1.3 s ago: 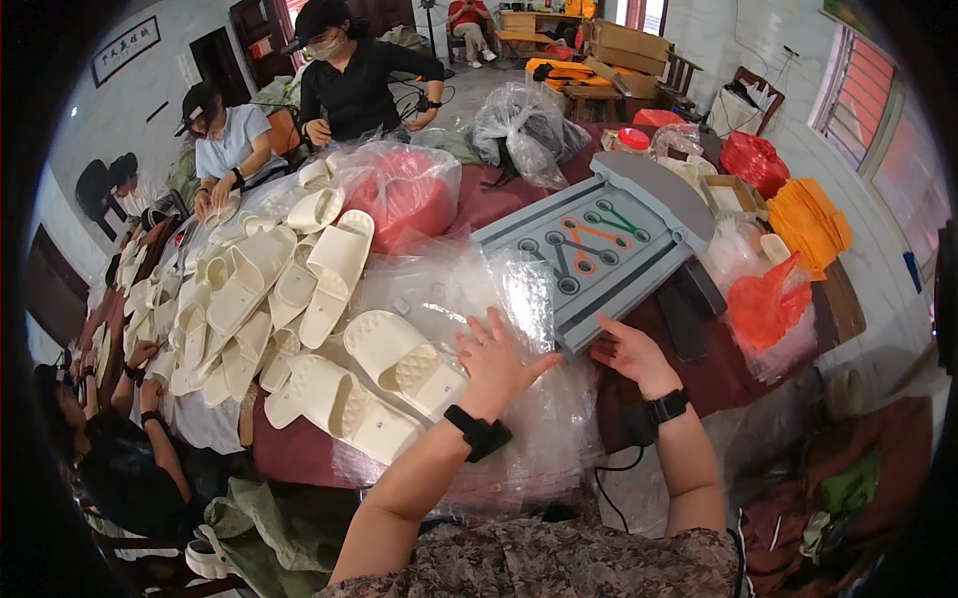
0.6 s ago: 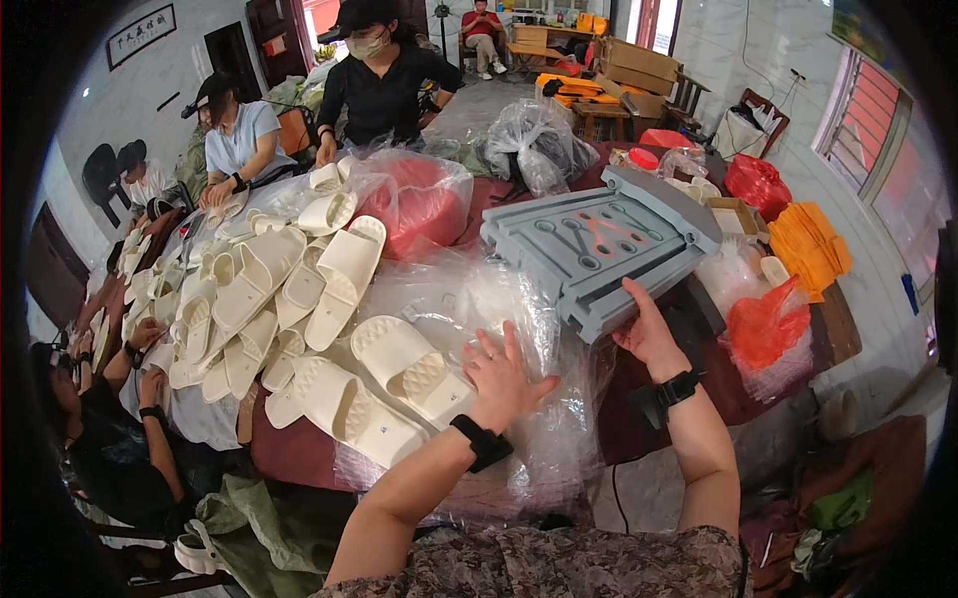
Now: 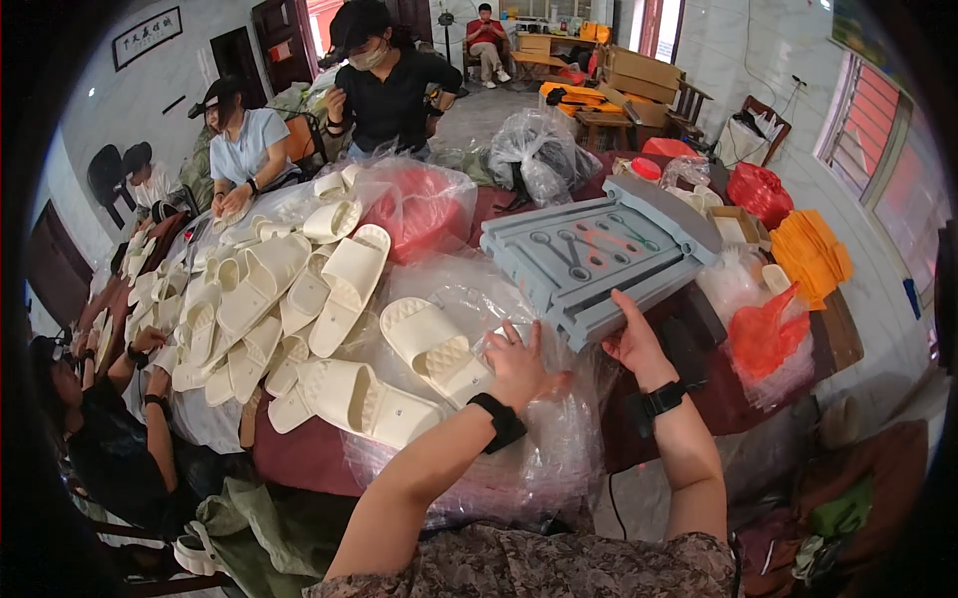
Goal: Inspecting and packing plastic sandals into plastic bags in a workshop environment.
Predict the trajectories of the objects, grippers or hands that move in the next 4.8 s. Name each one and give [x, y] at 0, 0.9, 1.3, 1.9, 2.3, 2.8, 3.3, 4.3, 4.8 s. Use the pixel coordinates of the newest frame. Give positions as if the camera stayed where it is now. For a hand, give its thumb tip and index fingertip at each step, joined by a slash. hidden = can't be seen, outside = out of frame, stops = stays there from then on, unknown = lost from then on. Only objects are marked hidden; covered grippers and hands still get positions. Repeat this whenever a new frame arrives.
cream slide sandal: [434, 350] [434, 350] [434, 350] [434, 350] [430, 355] [432, 398] [472, 369] [502, 356] [498, 359]
cream slide sandal: [370, 402] [370, 402] [370, 402] [370, 402] [370, 402] [397, 439] [421, 438] [460, 404] [451, 395]
stack of clear plastic bags: [482, 386] [477, 394] stops
left hand: [569, 382]/[530, 324] [551, 382]/[523, 329] [537, 448]/[527, 391] [485, 499]/[463, 449] [431, 484]/[398, 441] [366, 440]/[354, 410] [394, 434]/[393, 403] [458, 466]/[402, 400] [450, 466]/[407, 405]
right hand: [617, 291]/[606, 303] [607, 317]/[599, 325] [608, 333]/[601, 330] [462, 421]/[466, 380] [420, 393]/[432, 357] [423, 433]/[433, 403] [458, 421]/[469, 376] [471, 381]/[480, 364] [461, 365]/[470, 354]

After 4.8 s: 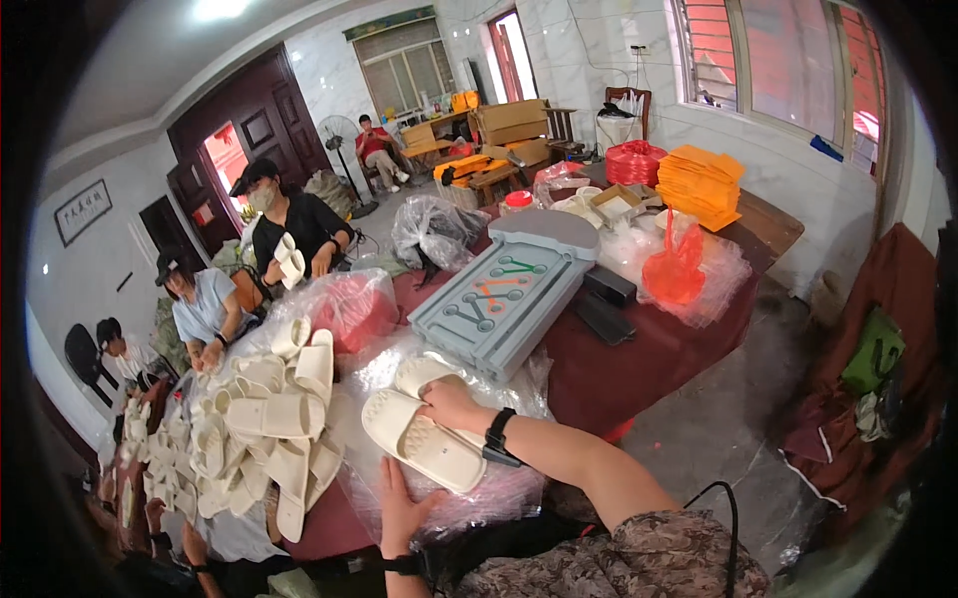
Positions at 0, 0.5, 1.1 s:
cream slide sandal: [445, 395] [444, 408] [509, 390]
cream slide sandal: [422, 440] [435, 460] [540, 422]
left hand: [443, 496]/[388, 458] [449, 489]/[412, 457] [451, 476]/[419, 443]
right hand: [418, 411]/[425, 402] [439, 444]/[448, 431] [530, 415]/[523, 384]

